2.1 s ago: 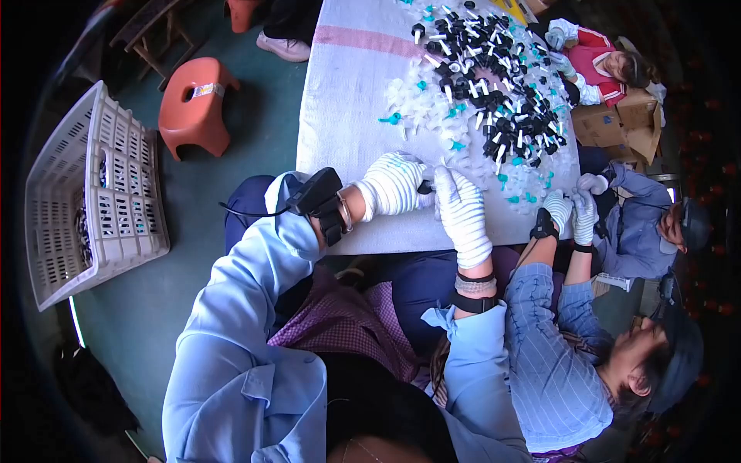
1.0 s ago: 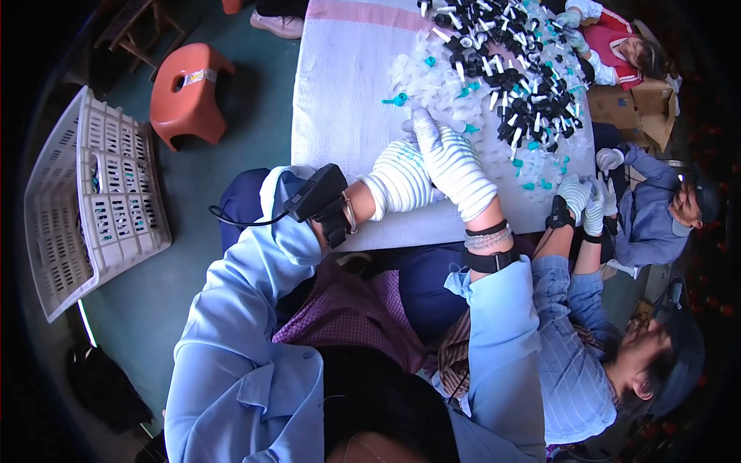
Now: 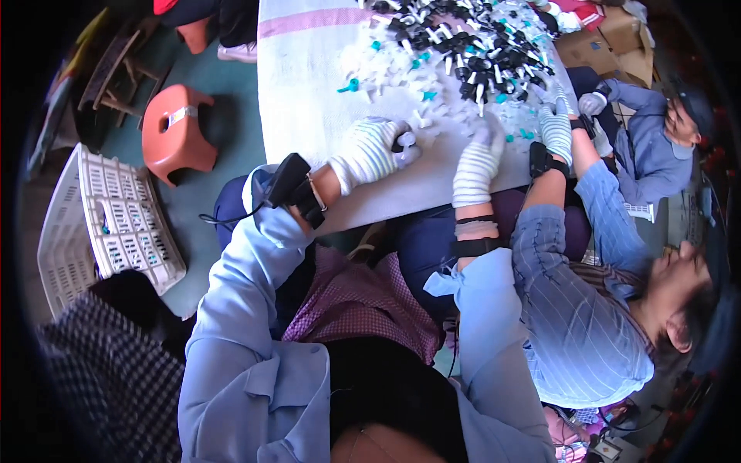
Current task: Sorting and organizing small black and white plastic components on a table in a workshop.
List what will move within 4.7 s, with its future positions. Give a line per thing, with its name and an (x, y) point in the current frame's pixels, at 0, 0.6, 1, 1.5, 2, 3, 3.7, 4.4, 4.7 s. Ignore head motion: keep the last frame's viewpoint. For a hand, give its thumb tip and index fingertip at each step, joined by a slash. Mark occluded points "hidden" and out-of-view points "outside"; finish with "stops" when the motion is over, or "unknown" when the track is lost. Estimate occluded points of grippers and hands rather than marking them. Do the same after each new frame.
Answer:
black pump part with white stem: (399, 144) (401, 144) (386, 148) (380, 152) stops
left hand: (416, 152)/(404, 144) (420, 158)/(401, 148) (404, 161)/(388, 149) (397, 163)/(382, 149) (393, 166)/(380, 150) stops
right hand: (486, 126)/(488, 116) (446, 133)/(452, 122) (433, 134)/(438, 125) unknown

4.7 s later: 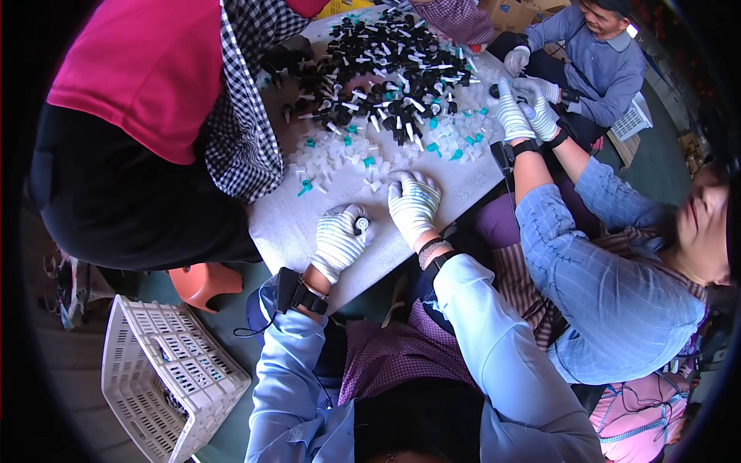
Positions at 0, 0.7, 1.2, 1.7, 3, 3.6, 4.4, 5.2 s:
black pump part with white stem: (361, 225) (350, 225) (361, 223) (362, 226) (326, 218) (143, 392) hidden hidden
black pump part with white stem: hidden hidden hidden hidden hidden (364, 175) (353, 240) (378, 218)
left hand: (376, 226)/(363, 219) (366, 227)/(357, 218) (371, 226)/(363, 217) (374, 228)/(361, 222) (344, 214)/(337, 203) (140, 382)/(135, 382) (353, 249)/(350, 209) (392, 220)/(380, 215)

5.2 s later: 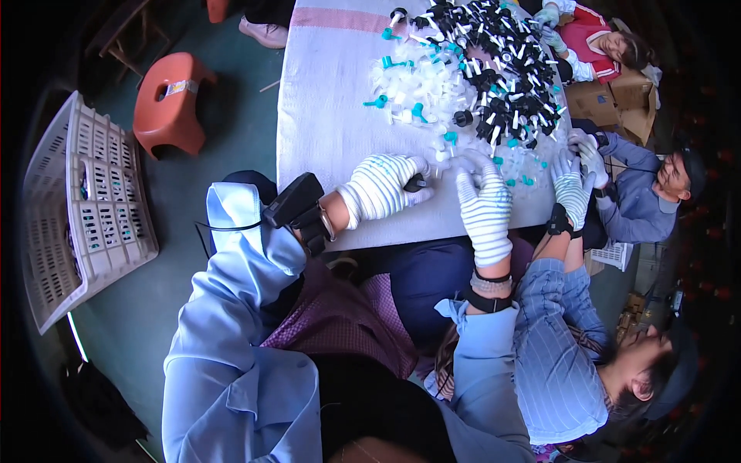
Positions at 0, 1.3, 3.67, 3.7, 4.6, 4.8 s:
black pump part with white stem: (462, 118) hidden (363, 170) (357, 177) (395, 175) (396, 174)
left hand: (428, 195)/(417, 179) (425, 194)/(425, 170) (279, 186)/(283, 121) (319, 199)/(327, 127) (413, 183)/(399, 170) (410, 184)/(399, 165)
right hand: (459, 174)/(465, 159) (413, 128)/(417, 107) (385, 174)/(375, 169) (381, 180)/(370, 176) (427, 164)/(433, 156) (412, 168)/(415, 156)

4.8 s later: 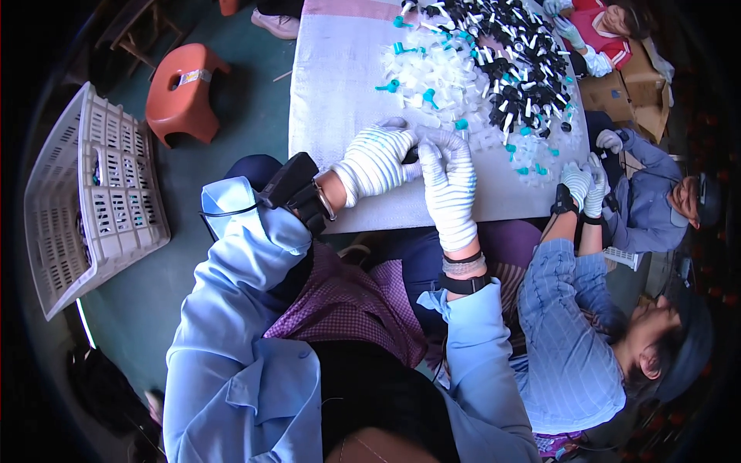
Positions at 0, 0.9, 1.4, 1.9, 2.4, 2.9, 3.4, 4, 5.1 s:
black pump part with white stem: (411, 155) (411, 164) (408, 159) (405, 153) (409, 148) (358, 102) hidden hidden hidden
left hand: (425, 166)/(415, 148) (424, 174)/(419, 155) (417, 170)/(416, 153) (423, 167)/(415, 157) (422, 135)/(418, 137) (351, 60)/(371, 73) (123, 126)/(121, 125) (149, 69)/(130, 59) (412, 85)/(429, 69)
right hand: (427, 149)/(430, 137) (411, 104)/(407, 107) (362, 112)/(380, 136) (461, 104)/(432, 102) (444, 146)/(451, 129) (452, 149)/(459, 127) (466, 160)/(471, 139) (450, 144)/(458, 128) (453, 146)/(462, 133)

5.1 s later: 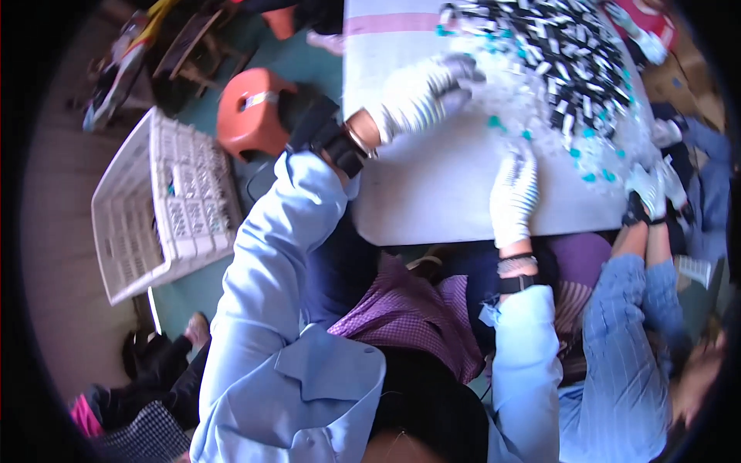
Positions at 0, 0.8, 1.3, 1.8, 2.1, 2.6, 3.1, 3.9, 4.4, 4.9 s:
black pump part with white stem: hidden (347, 198) (335, 162) (418, 80) (503, 153) (494, 181) (492, 179) (494, 167) (495, 167) hidden
left hand: (454, 95)/(467, 76) (341, 206)/(340, 193) (337, 162)/(326, 155) (393, 112)/(391, 73) (509, 178)/(497, 148) (500, 197)/(491, 182) (493, 185)/(490, 166) (489, 183)/(486, 154) (492, 179)/(483, 159) (488, 172)/(484, 156)
right hand: (508, 155)/(517, 140) (531, 171)/(541, 161) (529, 166)/(539, 156) (528, 157)/(527, 143) (541, 158)/(528, 135) (549, 154)/(533, 147) (482, 179)/(497, 174) (486, 155)/(494, 136) (495, 103)/(491, 98) (440, 112)/(453, 130)

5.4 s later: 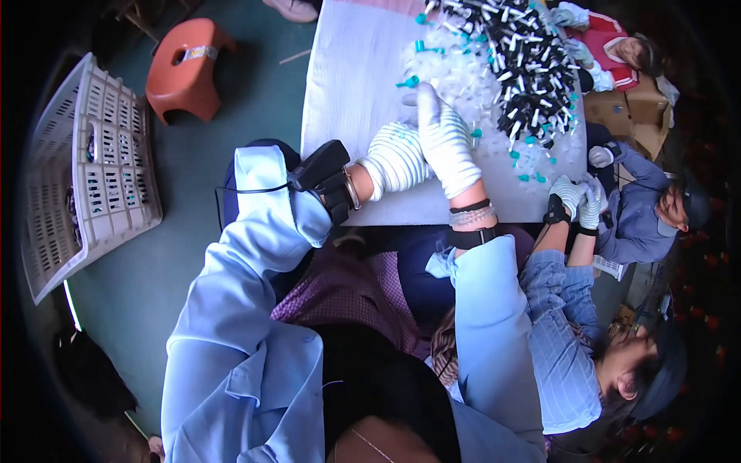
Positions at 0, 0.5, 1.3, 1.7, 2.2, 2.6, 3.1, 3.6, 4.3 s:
black pump part with white stem: hidden hidden hidden hidden (470, 128) (433, 125) (429, 148) (430, 156) (432, 157)
black pump part with white stem: hidden hidden hidden hidden (484, 113) (455, 114) (439, 123) stops
left hand: (440, 166)/(434, 146) (107, 85)/(108, 66) (269, 16)/outside (440, 162)/(447, 155) (439, 149)/(443, 140) (451, 137)/(449, 109) (454, 162)/(436, 147) (435, 174)/(423, 152) (439, 169)/(433, 153)
right hand: (424, 88)/(412, 107) (477, 134)/(480, 122) (486, 148)/(495, 139) (514, 125)/(522, 122) (475, 121)/(485, 114) (448, 128)/(462, 114) (471, 139)/(468, 121) (437, 158)/(439, 125) (479, 125)/(477, 103)

